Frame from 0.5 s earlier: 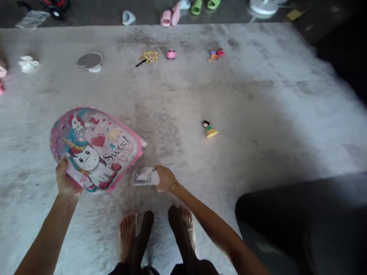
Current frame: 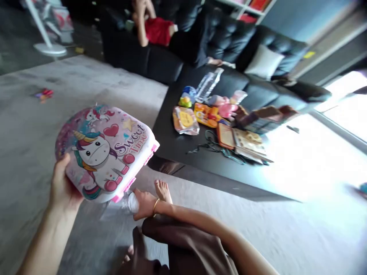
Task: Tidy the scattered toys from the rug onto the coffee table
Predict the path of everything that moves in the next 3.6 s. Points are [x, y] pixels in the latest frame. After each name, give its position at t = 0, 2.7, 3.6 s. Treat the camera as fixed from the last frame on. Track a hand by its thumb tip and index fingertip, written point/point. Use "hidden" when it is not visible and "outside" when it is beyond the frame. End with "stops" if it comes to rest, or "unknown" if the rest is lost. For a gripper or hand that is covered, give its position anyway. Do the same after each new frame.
pink unicorn toy suitcase: [106, 153] [232, 120] [232, 120]
clear plastic bag with small items: hidden [210, 181] [221, 222]
black coffee table drawer: [215, 181] [215, 181] [224, 204]

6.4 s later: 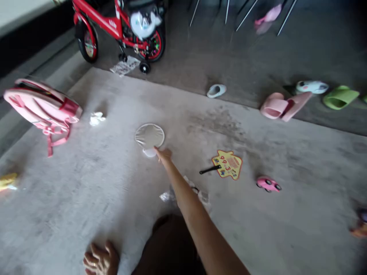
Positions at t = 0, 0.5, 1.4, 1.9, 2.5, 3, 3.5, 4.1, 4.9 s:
round white and orange folding fan: [150, 137] [152, 156] [204, 248] outside outside outside outside outside outside
right hand: [153, 145]/[162, 146] [167, 173]/[167, 166] outside/[232, 257] outside/[232, 272] outside outside outside outside outside

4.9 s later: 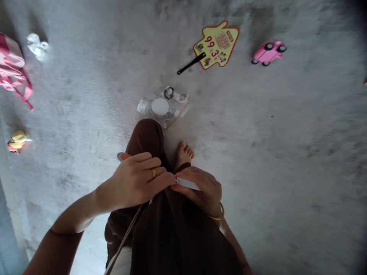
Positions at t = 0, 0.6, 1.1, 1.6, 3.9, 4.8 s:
round white and orange folding fan: [179, 181] [177, 177] [180, 180] [168, 174] [185, 148] [182, 149]
left hand: [170, 175]/[167, 179] [171, 175]/[159, 177] [173, 179]/[160, 178] [156, 162]/[143, 169] [169, 141]/[181, 143] [160, 171]/[165, 176]
right hand: [172, 185]/[174, 176] [177, 180]/[177, 173] [183, 183]/[184, 175] [219, 165]/[208, 168] unknown

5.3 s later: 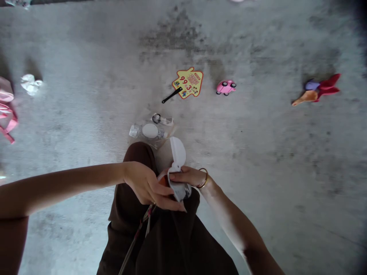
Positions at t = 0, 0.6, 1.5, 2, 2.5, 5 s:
round white and orange folding fan: [177, 177] [165, 158] [184, 186] [178, 190] [162, 156] [176, 180]
left hand: [162, 192]/[165, 210] [151, 144]/[157, 136] [167, 196]/[191, 207] [165, 202]/[166, 226] [160, 149]/[164, 138] [166, 181]/[176, 191]
right hand: [167, 179]/[168, 180] [172, 151]/[170, 150] unknown

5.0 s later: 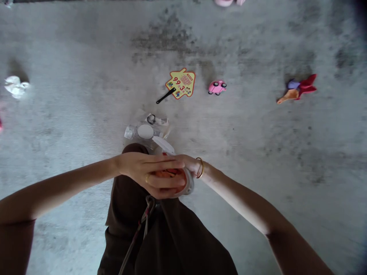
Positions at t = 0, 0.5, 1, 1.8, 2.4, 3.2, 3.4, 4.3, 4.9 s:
round white and orange folding fan: [173, 179] [176, 148] [175, 157] [180, 164] [174, 156] [171, 148] [168, 146] [169, 140] [167, 143]
left hand: [164, 180]/[174, 190] [145, 144]/[163, 143] [154, 151]/[161, 144] [171, 176]/[177, 181] [162, 163]/[168, 171] [161, 142]/[165, 147] [155, 137]/[158, 144] [151, 133]/[161, 135] [161, 140]/[157, 138]

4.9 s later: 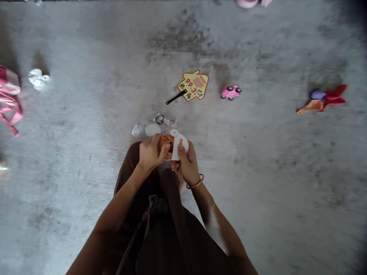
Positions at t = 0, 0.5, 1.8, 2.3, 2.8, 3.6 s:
round white and orange folding fan: [174, 146] [177, 151] [190, 132] [203, 92] [192, 106] [200, 109]
yellow house-shaped fan with black handle: [193, 86] [193, 86] [193, 86] [210, 84] [203, 89] [217, 88]
bunch of red, orange and purple plastic toys: [323, 99] [323, 99] [323, 99] [323, 99] [323, 99] [339, 96]
left hand: [169, 142]/[164, 139] [162, 141]/[166, 149] [177, 127]/[178, 132] [194, 112]/[192, 111] [195, 101]/[196, 105] [201, 104]/[197, 102]
right hand: [180, 143]/[177, 142] [176, 155]/[183, 147] [191, 130]/[189, 133] [188, 144]/[185, 138] [237, 91]/[249, 83] [320, 99]/[335, 98]

